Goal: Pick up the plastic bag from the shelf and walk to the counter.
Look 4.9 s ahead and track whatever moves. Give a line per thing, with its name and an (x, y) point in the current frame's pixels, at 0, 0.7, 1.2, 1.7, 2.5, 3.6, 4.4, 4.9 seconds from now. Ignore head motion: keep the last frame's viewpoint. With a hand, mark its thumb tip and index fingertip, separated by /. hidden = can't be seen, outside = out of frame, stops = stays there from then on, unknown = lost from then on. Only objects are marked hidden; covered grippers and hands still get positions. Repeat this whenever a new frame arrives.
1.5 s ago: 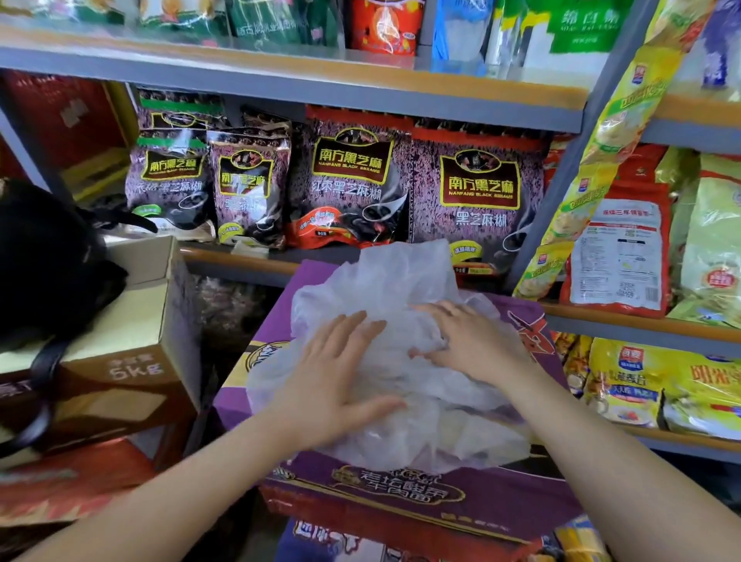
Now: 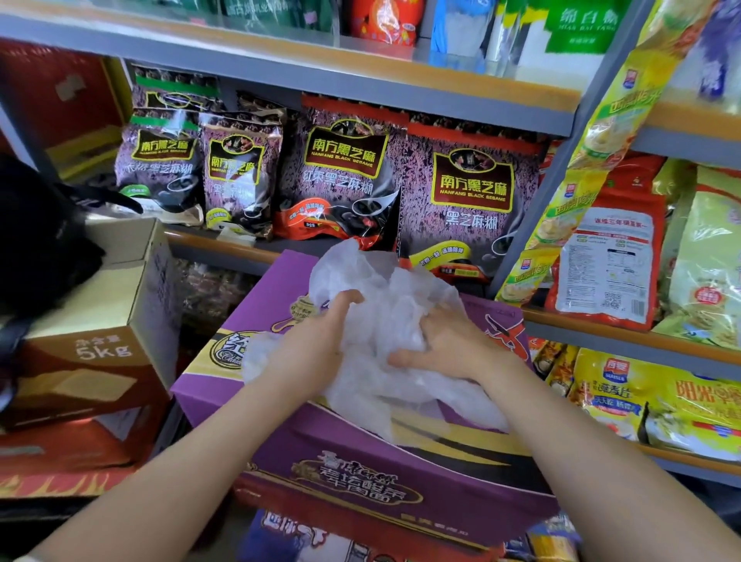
white translucent plastic bag: (423, 353) (488, 420) (544, 473) outside outside outside outside hidden
bunch of crumpled clear plastic bags: (342, 324) (377, 357) (418, 351) outside outside outside outside hidden
left hand: (332, 334)/(359, 288) (411, 434)/(387, 352) (456, 403)/(444, 356) outside outside outside outside unknown
right hand: (383, 355)/(397, 316) (435, 392)/(461, 339) (488, 405)/(513, 374) outside outside outside unknown

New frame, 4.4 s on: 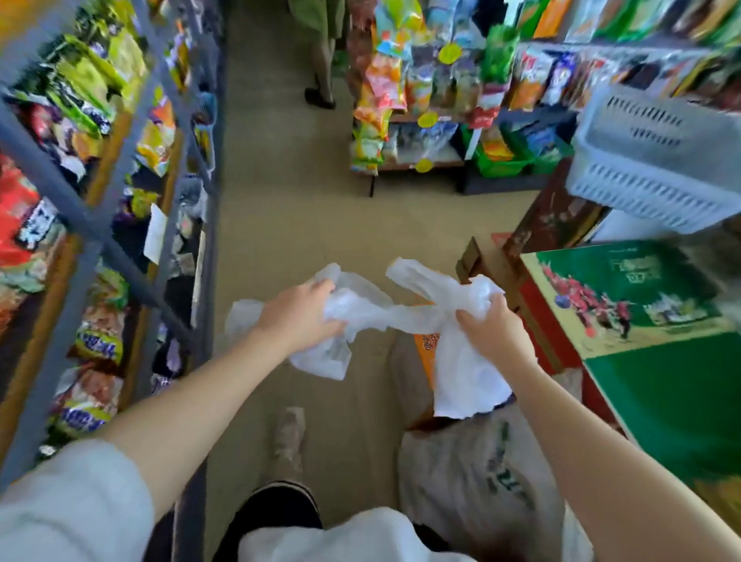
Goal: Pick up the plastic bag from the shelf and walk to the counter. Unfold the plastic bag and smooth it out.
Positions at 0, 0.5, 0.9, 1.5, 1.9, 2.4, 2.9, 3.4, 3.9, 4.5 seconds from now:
white translucent plastic bag: (468, 353) (544, 288) (690, 317) (650, 330) (735, 380) (657, 341) (664, 310) (586, 284) (548, 241) (476, 244)
bunch of crumpled clear plastic bags: (342, 315) (473, 198) (657, 216) (672, 264) (669, 300) (683, 264) (703, 285) (687, 294) stops
left hand: (346, 315)/(333, 284) (477, 197)/(486, 180) (655, 225)/(673, 207) (653, 281)/(710, 273) (639, 324)/(686, 328) (614, 286)/(659, 276) (635, 284)/(660, 285) (588, 243)/(590, 250) (580, 207)/(580, 218) (503, 204)/(498, 210)
right hand: (460, 308)/(493, 296) (577, 250)/(600, 271) (729, 294)/outside (692, 312)/(701, 326) outside (692, 348)/(680, 353) (711, 312)/(692, 324) (649, 314)/(630, 328) (544, 213)/(577, 220) (545, 256)/(533, 267)

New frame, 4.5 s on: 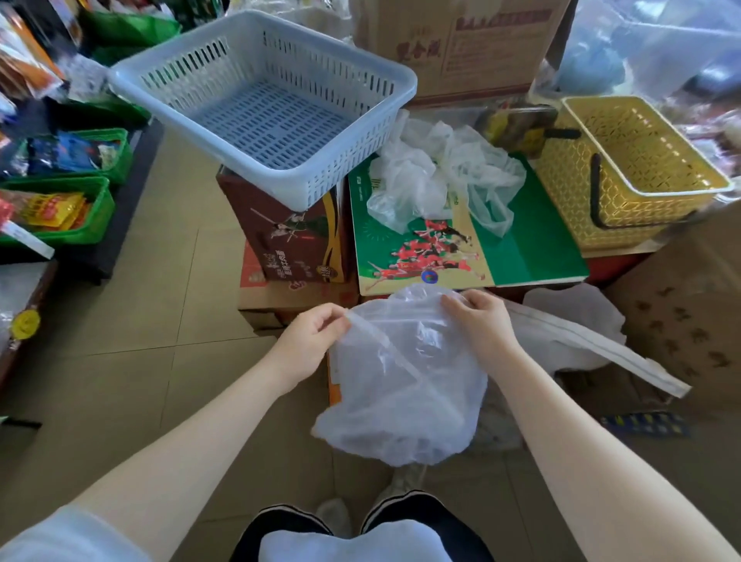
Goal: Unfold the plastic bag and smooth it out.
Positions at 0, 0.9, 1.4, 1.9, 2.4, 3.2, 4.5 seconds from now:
white translucent plastic bag: (405, 377) (329, 394) (373, 422) (367, 437) (413, 430) (360, 433) (430, 457)
left hand: (351, 317)/(359, 327) (338, 368)/(330, 361) (319, 382)/(300, 388) (330, 327)/(322, 338) (374, 375)/(372, 352) (332, 346)/(349, 355) (374, 458)/(373, 401)
right hand: (439, 296)/(453, 315) (365, 308)/(369, 322) (392, 320)/(399, 332) (396, 390)/(425, 395) (385, 366)/(391, 365) (368, 358)/(382, 337) (410, 360)/(405, 369)

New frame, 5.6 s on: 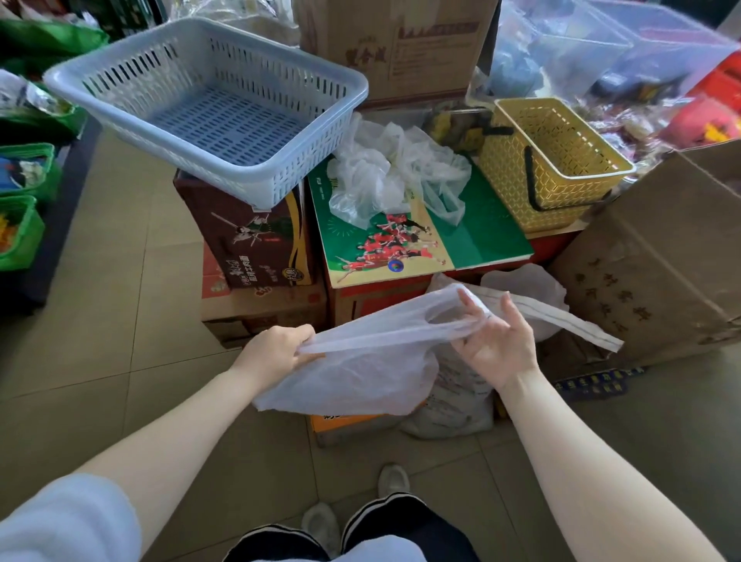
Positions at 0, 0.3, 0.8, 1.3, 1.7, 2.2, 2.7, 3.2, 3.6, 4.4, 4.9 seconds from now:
white translucent plastic bag: (370, 362) (358, 380) (356, 369) (336, 382) (395, 371) (425, 318) (459, 288) (469, 300) (461, 299) (454, 252) (487, 254)
left hand: (327, 350)/(303, 353) (335, 364)/(308, 359) (348, 330)/(333, 340) (323, 350)/(300, 354) (387, 327)/(379, 325) (407, 294)/(403, 290) (445, 269)/(430, 272) (416, 269)/(399, 273) (402, 241)/(399, 232) (390, 246)/(380, 264) (411, 186)/(427, 183)
right hand: (492, 292)/(453, 293) (459, 329)/(461, 337) (371, 352)/(368, 336) (427, 348)/(417, 350) (423, 329)/(427, 324) (495, 267)/(498, 260) (478, 244)/(469, 228) (464, 245)/(462, 248) (474, 260)/(487, 258) (473, 176)/(472, 171) (472, 208)/(478, 214)

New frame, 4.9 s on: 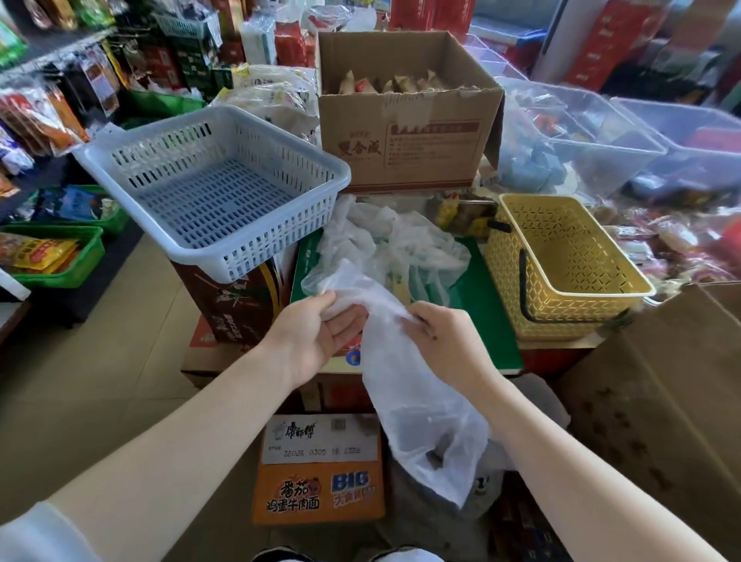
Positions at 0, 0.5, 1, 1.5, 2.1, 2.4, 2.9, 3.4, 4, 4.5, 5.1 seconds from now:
white translucent plastic bag: (411, 382) (460, 434) (411, 417) (359, 418) (360, 415) (359, 400) (380, 364) (352, 379) (353, 408) (339, 396) (340, 391)
left hand: (337, 291)/(355, 290) (403, 372)/(408, 329) (383, 346)/(369, 342) (330, 349)/(319, 362) (379, 360)/(372, 357) (361, 369)/(360, 367) (353, 360)/(344, 372) (338, 350)/(332, 338) (356, 337)/(353, 345) (334, 322)/(333, 331) (354, 345)/(351, 345)
right hand: (406, 323)/(409, 332) (393, 338)/(406, 353) (386, 348)/(400, 339) (427, 375)/(433, 367) (439, 326)/(454, 314) (430, 357)/(421, 360) (474, 299)/(457, 289) (470, 302)/(462, 305) (401, 337)/(397, 323) (399, 341)/(398, 331) (408, 375)/(408, 362)

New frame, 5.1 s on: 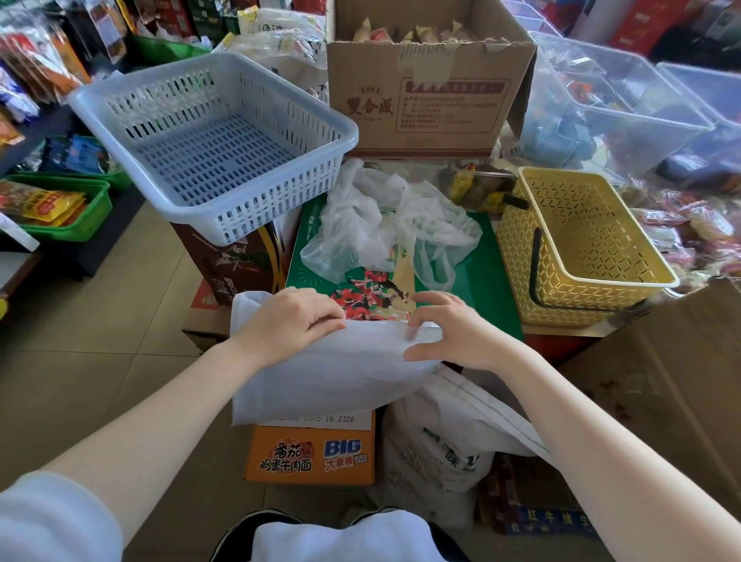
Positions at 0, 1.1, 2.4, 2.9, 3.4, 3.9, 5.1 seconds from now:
white translucent plastic bag: (330, 365) (337, 381) (386, 307) (394, 304) (387, 302) (357, 285) (362, 283)
left hand: (346, 319)/(345, 319) (346, 319)/(331, 328) (376, 291)/(357, 262) (374, 286)/(346, 257) (359, 372)/(357, 339) (334, 343)/(348, 313) (358, 358)/(357, 316)
right hand: (402, 354)/(403, 340) (394, 340)/(391, 306) (388, 270)/(387, 249) (427, 271)/(440, 254) (424, 364)/(413, 341) (419, 354)/(419, 330) (411, 351)/(421, 334)

